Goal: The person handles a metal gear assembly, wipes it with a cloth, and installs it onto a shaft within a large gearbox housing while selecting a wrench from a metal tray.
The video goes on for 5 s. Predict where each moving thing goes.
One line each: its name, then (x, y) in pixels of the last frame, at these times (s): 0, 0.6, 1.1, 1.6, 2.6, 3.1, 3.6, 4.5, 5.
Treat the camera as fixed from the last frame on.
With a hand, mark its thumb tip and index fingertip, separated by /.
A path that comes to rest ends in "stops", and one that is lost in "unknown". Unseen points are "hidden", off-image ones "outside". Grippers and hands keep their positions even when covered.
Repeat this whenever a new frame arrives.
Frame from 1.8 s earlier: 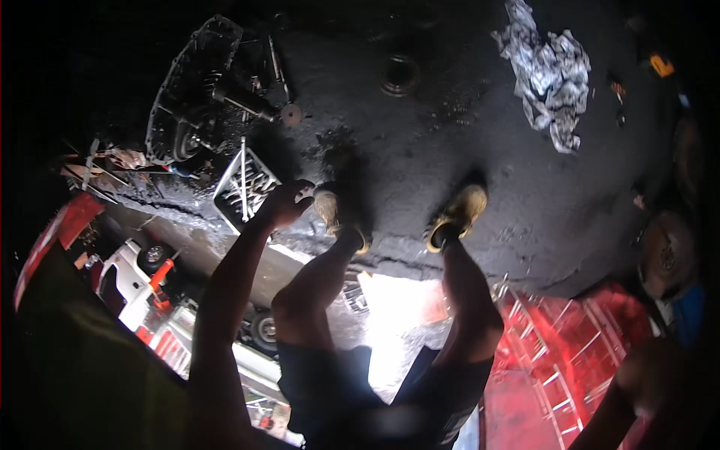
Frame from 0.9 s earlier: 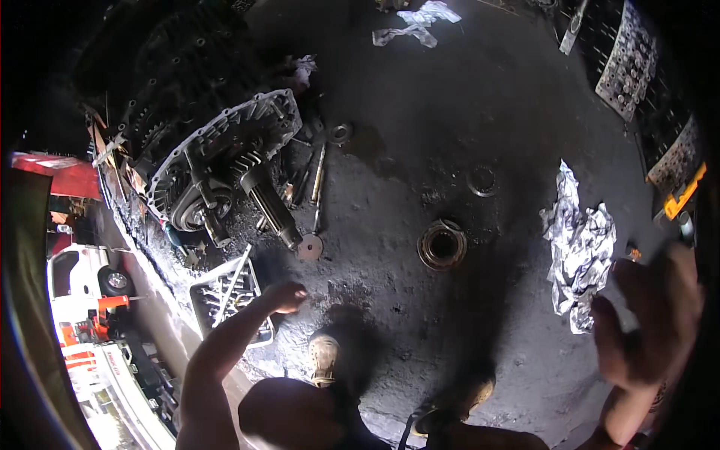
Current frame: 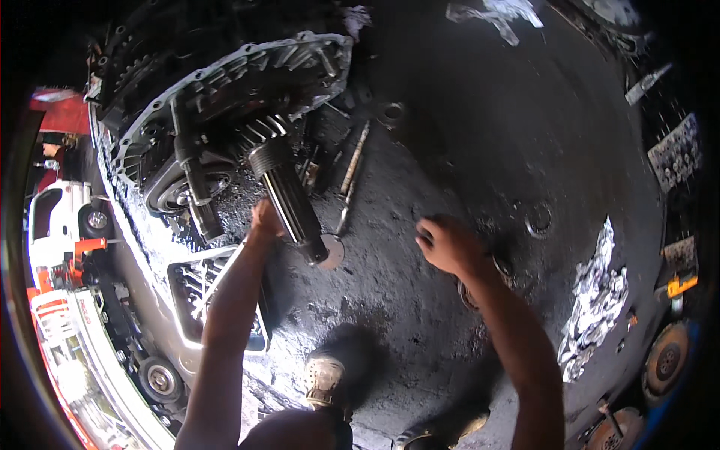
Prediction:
bunch of steel punches and chisels: (352, 171) (342, 180) (403, 269) (387, 343) (406, 374) (424, 374) (520, 347) (533, 415) (504, 421)
left hand: (293, 217)/(287, 202) (301, 229)/(293, 221) (310, 239)/(301, 230) (364, 367)/(365, 353) (327, 167)/(313, 156) (329, 184)/(324, 171) (464, 313)/(467, 293) (408, 376)/(420, 369) (412, 344)/(411, 338)
right hand: (419, 237)/(423, 228) (338, 193)/(352, 169) (415, 285)/(417, 281) (366, 341)/(372, 336) (384, 379)/(389, 369) (371, 372)/(375, 354) (458, 347)/(484, 314) (484, 408)/(494, 397) (466, 409)/(472, 411)

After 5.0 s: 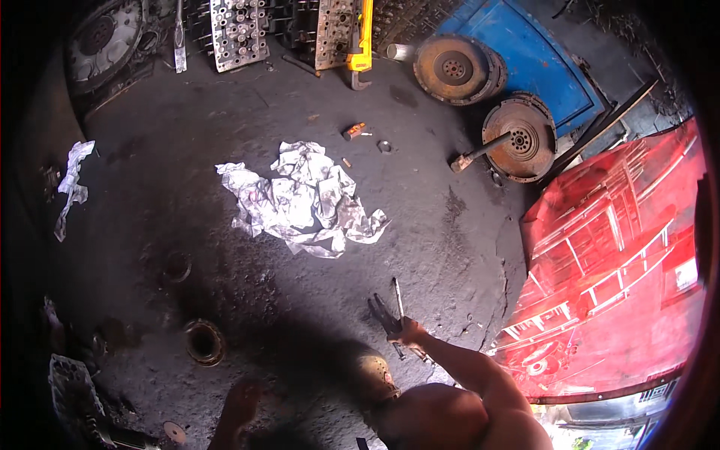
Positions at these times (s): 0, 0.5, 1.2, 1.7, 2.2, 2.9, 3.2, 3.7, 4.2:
small thin metal ring: (187, 325) (187, 325) (187, 325) (187, 325) (187, 325) (196, 318) (197, 344) (196, 346) hidden
bunch of steel punches and chisels: (393, 319) (393, 316) (395, 272) (360, 173) stops
left hand: (260, 391)/(258, 388) (264, 394)/(262, 387) (264, 394)/(261, 389) (254, 413)/(251, 407) (281, 444)/(279, 439) (279, 428)/(273, 420) (275, 427)/(269, 419) stops
right hand: (384, 341)/(399, 327) (391, 336)/(397, 331) (392, 292)/(397, 286) (380, 208)/(388, 190) (306, 320)/(285, 302) (220, 314)/(209, 308) (225, 340)/(215, 336) (225, 339)/(202, 323) (234, 352)/(189, 323)

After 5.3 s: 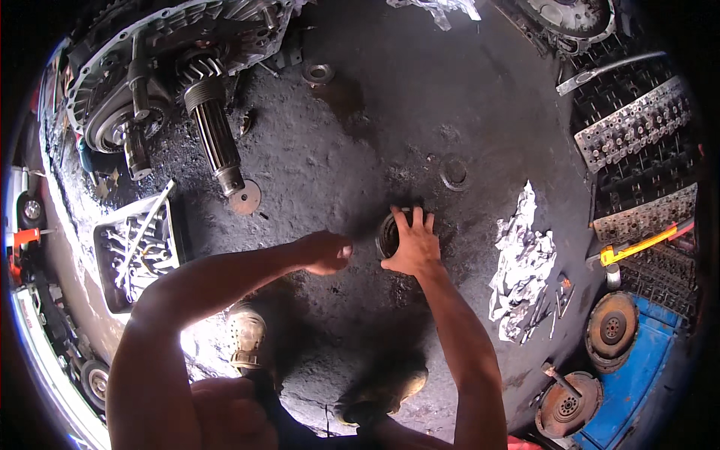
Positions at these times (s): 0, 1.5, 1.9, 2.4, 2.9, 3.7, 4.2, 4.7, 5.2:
brass-caged roller bearing: (399, 235) (399, 235) (402, 239) (406, 244) (457, 276) (538, 377) (507, 389) (526, 385) (509, 361)
large steel outer bearing ring: (399, 235) (398, 235) (401, 240) (404, 245) (454, 279) (523, 361) (493, 382) (506, 381) (488, 357)
small thin metal ring: hidden (402, 238) (405, 240) (413, 250) (457, 289) (513, 358) (482, 383) (498, 388) (506, 363)
left hand: (340, 268)/(341, 260) (379, 238)/(371, 235) (382, 241)/(374, 233) (383, 241)/(378, 233) (411, 272)/(419, 260) (497, 343)/(502, 335) (477, 369)/(475, 365) (498, 347)/(500, 367) (482, 331)/(491, 342)
right hand: (390, 264)/(397, 208) (414, 230)/(425, 227) (415, 242)/(427, 227) (420, 252)/(428, 236) (450, 300)/(478, 252) (516, 362)/(533, 328) (489, 384)/(497, 375) (504, 390)/(512, 372) (501, 367)/(510, 356)

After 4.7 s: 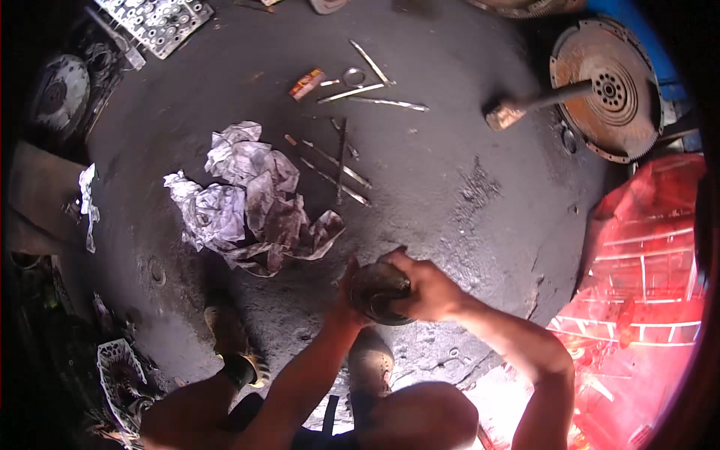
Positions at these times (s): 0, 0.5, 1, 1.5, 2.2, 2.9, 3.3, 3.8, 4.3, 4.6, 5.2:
brass-caged roller bearing: (381, 292) (343, 288) (272, 285) (289, 289) (281, 286) (248, 303) (252, 302) (256, 293) (272, 294) (275, 303) (304, 295)
large steel outer bearing ring: (381, 292) (343, 288) (272, 285) (289, 286) (340, 239) (316, 239) stops
small thin metal ring: (389, 307) (336, 291) (329, 215) (302, 225) stops
left hand: (346, 256)/(393, 256) (307, 275)/(337, 259) (241, 288)/(266, 261) (265, 275)/(285, 257) (253, 288)/(282, 262) (225, 326)/(265, 259) (229, 324)/(270, 261) (239, 318)/(271, 262) (280, 328)/(248, 251) (236, 282)/(253, 258) (284, 313)/(273, 279)
right hand: (394, 305)/(382, 268) (351, 290)/(338, 269) (330, 214)/(335, 202) (295, 322)/(267, 253) (337, 267)/(337, 212) (271, 320)/(244, 284) (267, 316)/(240, 284) (276, 318)/(273, 248) (333, 269)/(294, 265) (343, 274)/(294, 267) (306, 336)/(309, 271)

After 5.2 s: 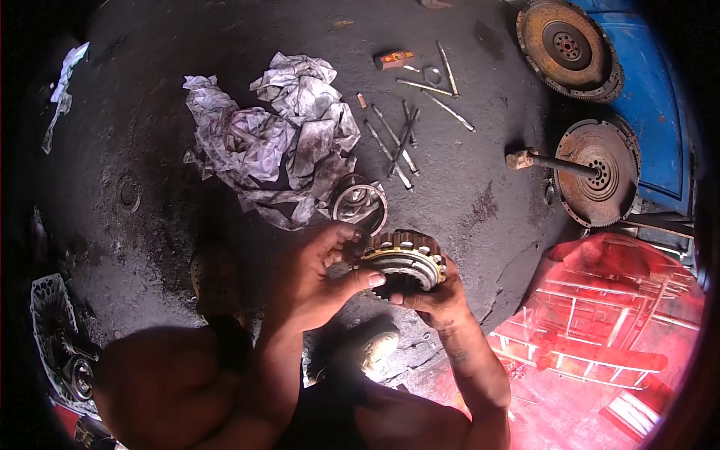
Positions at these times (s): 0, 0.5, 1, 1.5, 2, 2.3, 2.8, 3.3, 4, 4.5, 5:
brass-caged roller bearing: (402, 264) (415, 262) (384, 267) (370, 270) (371, 274) (369, 276) (354, 280) (347, 275) (348, 265) (364, 259) (371, 254)
left hand: (381, 279)/(368, 242) (395, 270)/(381, 232) (331, 238)/(378, 224) (328, 238)/(377, 207) (320, 239)/(376, 206) (318, 239)/(378, 206) (301, 244)/(364, 211) (293, 239)/(355, 216) (304, 228)/(353, 211) (341, 225)/(357, 204) (390, 255)/(356, 204)
right hand: (391, 305)/(399, 241) (405, 298)/(415, 235) (393, 293)/(392, 240) (380, 316)/(377, 271) (379, 321)/(374, 281) (380, 325)/(376, 287) (368, 329)/(366, 297) (360, 329)/(362, 300) (367, 312)/(368, 281) (374, 297)/(390, 260) (380, 295)/(396, 256)

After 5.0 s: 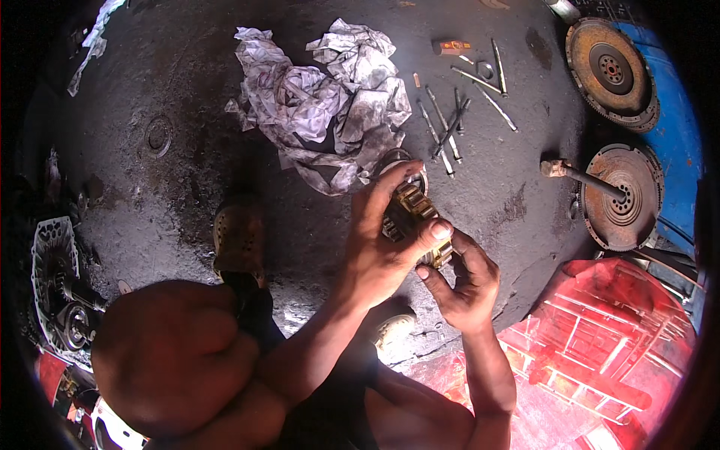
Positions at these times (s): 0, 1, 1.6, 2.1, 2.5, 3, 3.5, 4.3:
brass-caged roller bearing: (420, 225) (409, 234) (402, 235) (402, 240) (406, 242) (408, 247) (400, 243) (398, 244)
left hand: (443, 227)/(412, 174) (401, 194)/(404, 177) (386, 197)/(407, 180) (371, 204)/(414, 176) (374, 211)/(424, 178) (373, 223)/(430, 186) (361, 204)/(421, 186) (373, 234)/(422, 186)
right hand: (419, 270)/(441, 232) (406, 277)/(435, 244) (399, 286)/(426, 248) (404, 286)/(417, 261) (403, 286)/(415, 268) (392, 298)/(409, 275) (394, 294)/(410, 271) (393, 293)/(409, 271)

